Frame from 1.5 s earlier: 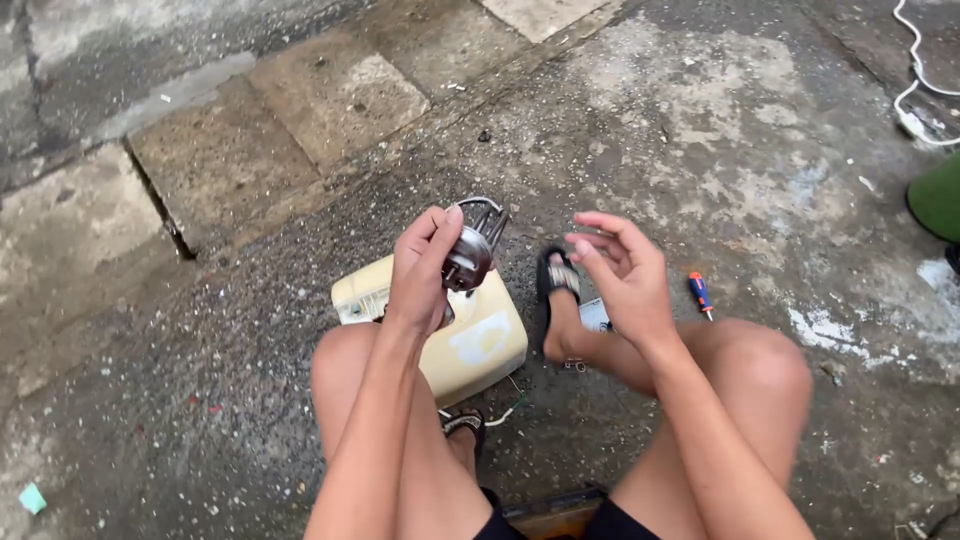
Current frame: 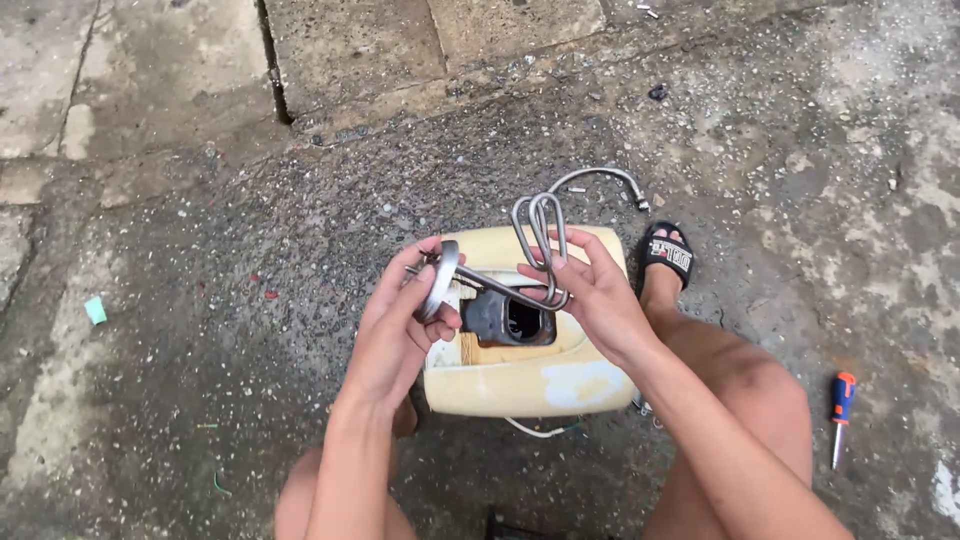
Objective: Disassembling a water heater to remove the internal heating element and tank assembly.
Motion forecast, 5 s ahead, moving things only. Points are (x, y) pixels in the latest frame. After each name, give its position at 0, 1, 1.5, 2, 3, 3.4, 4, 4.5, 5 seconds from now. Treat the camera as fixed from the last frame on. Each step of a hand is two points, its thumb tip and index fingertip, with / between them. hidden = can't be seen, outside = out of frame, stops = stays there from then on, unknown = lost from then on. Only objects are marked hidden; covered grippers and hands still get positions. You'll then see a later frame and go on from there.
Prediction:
metal heating element with flange: (495, 273) (525, 304) (507, 271) (535, 319) (481, 327) (495, 328) (487, 326) (484, 326) (514, 327)
black rubber gasket ring: hidden hidden hidden (722, 400) (722, 400) (722, 400) (722, 400) (722, 399) (751, 392)
small silver wrench: hidden outside outside outside outside (950, 539) (870, 523) (740, 515) (740, 515)
left hand: (426, 270)/(439, 245) (521, 222)/(515, 248) (510, 235)/(496, 239) (548, 316)/(533, 298) (487, 321)/(478, 311) (500, 322)/(491, 312) (493, 321)/(483, 310) (489, 326)/(471, 312) (515, 330)/(494, 305)
right hand: (553, 261)/(550, 235) (658, 295)/(659, 270) (705, 321)/(706, 295) (911, 471)/(904, 455) (906, 516)/(902, 515) (892, 514)/(903, 519) (823, 527)/(821, 523) (746, 420)/(749, 413) (751, 399)/(754, 396)

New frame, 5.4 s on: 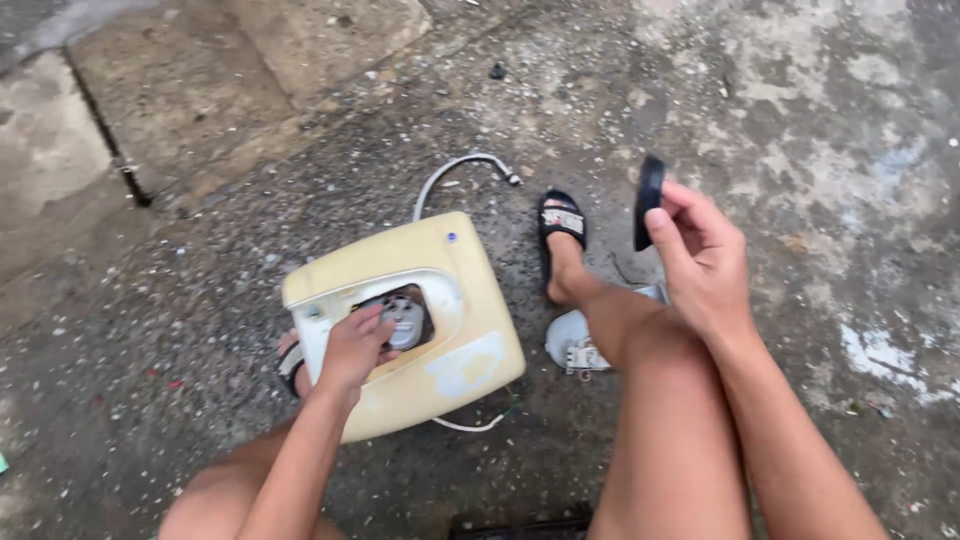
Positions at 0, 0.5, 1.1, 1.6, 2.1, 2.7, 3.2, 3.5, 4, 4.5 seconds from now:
black rubber gasket ring: (648, 202) (410, 305) (428, 267) (433, 262) (436, 291) (396, 349) (403, 330) (400, 331) (358, 339) (375, 322)
left hand: (390, 322)/(378, 311) (388, 332)/(383, 321) (394, 323)/(390, 316) (388, 326)/(377, 310) (389, 321)/(372, 317) (371, 314)/(390, 319) (386, 324)/(386, 318) (384, 327)/(384, 322) (336, 336)/(339, 327) (336, 325)/(345, 330)
right hand: (655, 210)/(648, 186) (403, 322)/(399, 297) (415, 268)/(409, 250) (424, 265)/(416, 246) (427, 285)/(418, 262) (384, 330)/(383, 318) (418, 305)/(422, 304) (414, 301)/(420, 302) (422, 311)/(422, 315) (410, 320)/(410, 317)

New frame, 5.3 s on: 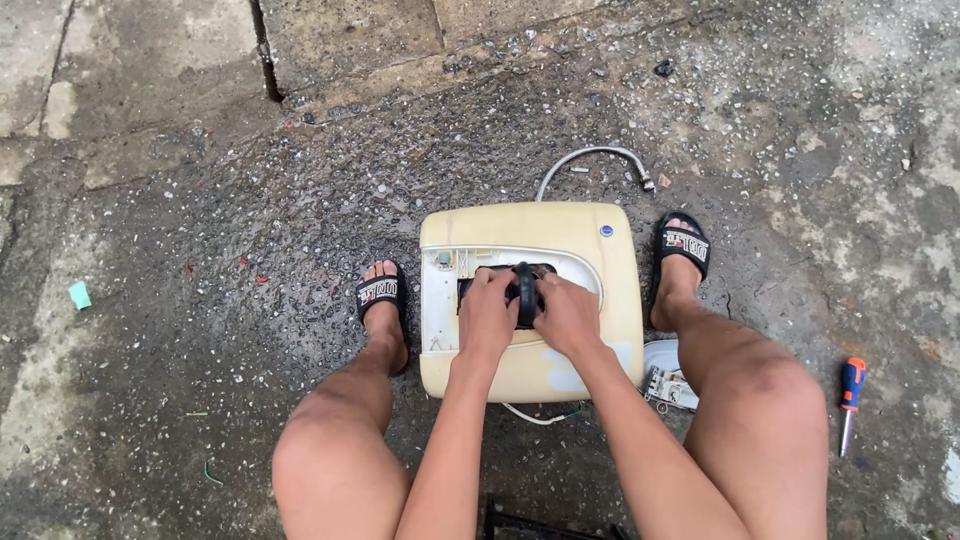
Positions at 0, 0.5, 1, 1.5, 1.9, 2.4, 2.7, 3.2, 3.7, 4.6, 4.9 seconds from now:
metal heating element with flange: (513, 291) (516, 291) (517, 292) (519, 294) (528, 293) (529, 301) (527, 294) (532, 293) (534, 294) hidden hidden
right hand: (544, 311)/(542, 307) (538, 294)/(535, 292) (544, 292)/(546, 296) (545, 283)/(535, 284) (550, 296)/(545, 270) (543, 307)/(542, 292) (543, 305)/(541, 285) (545, 299)/(548, 289) (543, 300)/(546, 295) (533, 281)/(552, 281) (534, 312)/(533, 301)

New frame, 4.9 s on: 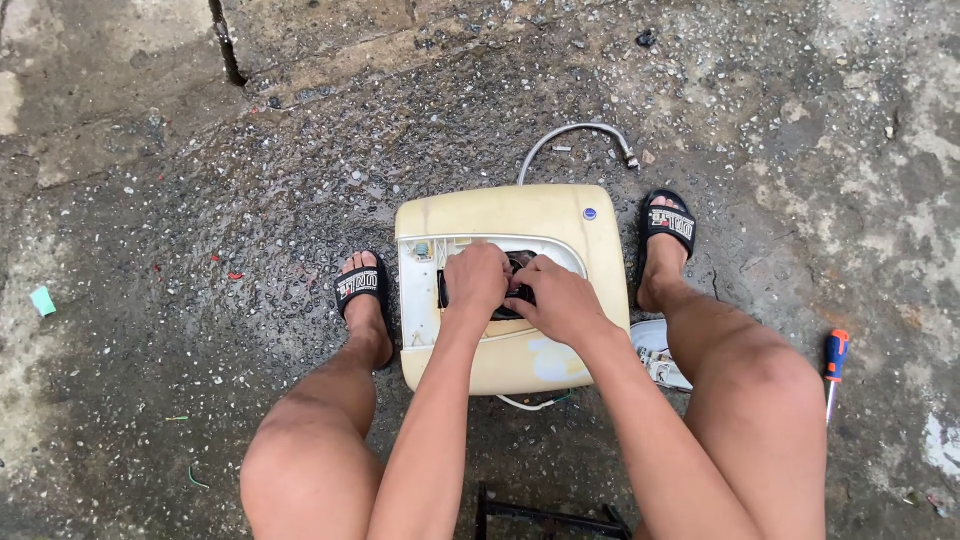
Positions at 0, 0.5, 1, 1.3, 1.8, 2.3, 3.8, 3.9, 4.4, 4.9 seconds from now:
left hand: (495, 275)/(509, 282) (493, 272)/(504, 280) (502, 278)/(507, 282) (501, 277)/(508, 278) (502, 276)/(509, 278) (500, 276)/(508, 279) (498, 295)/(494, 302) (495, 293)/(491, 303) (503, 285)/(508, 283) (499, 282)/(505, 282)
right hand: (515, 302)/(515, 290) (521, 293)/(530, 286) (519, 302)/(512, 298) (515, 303)/(505, 296) (515, 302)/(506, 302) (518, 301)/(507, 308) (500, 253)/(495, 256) (494, 252)/(489, 255) (533, 277)/(532, 282) (534, 275)/(522, 282)

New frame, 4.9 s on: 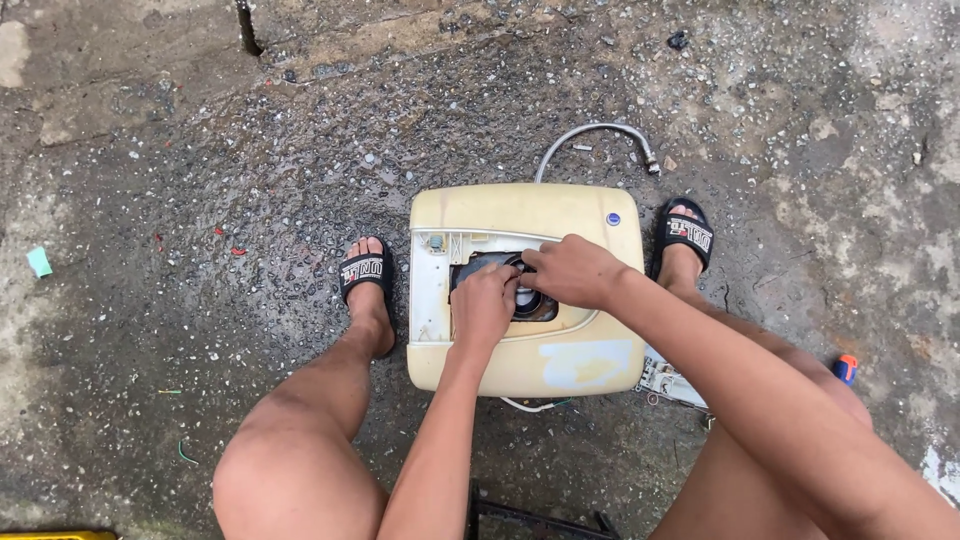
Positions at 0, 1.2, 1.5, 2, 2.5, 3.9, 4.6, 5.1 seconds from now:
right hand: (549, 276)/(535, 282) (552, 285)/(550, 274) (536, 261)/(539, 262) (527, 250)/(528, 248) (539, 262)/(542, 255) (529, 300)/(530, 286) (542, 275)/(537, 258) (531, 272)/(531, 267)

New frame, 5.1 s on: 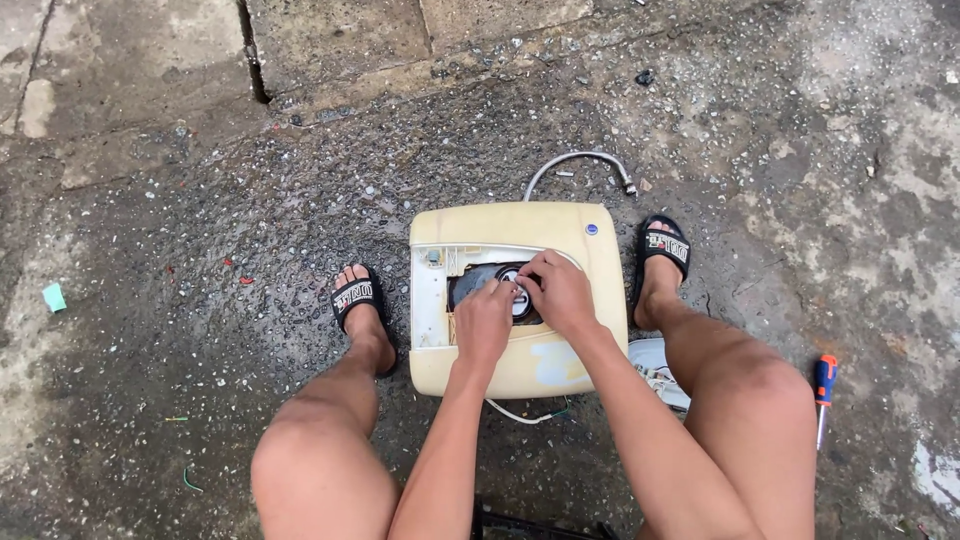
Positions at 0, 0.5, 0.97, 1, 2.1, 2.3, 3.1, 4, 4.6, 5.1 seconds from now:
gray plastic cover with thermostat and wires: (655, 372) (655, 372) (655, 372) (655, 372) (655, 372) (655, 372) (655, 372) (667, 378) (672, 373) (676, 371)
left hand: (513, 294)/(511, 298) (507, 281)/(507, 280) stops
right hand: (522, 280)/(522, 276) (523, 280)/(523, 280) (523, 279)/(524, 278) (523, 280)/(524, 278) (521, 298)/(517, 290) (521, 299)/(519, 292) (729, 454)/(731, 453) (738, 362)/(735, 351) (727, 357)/(729, 347) (707, 351)/(708, 348)

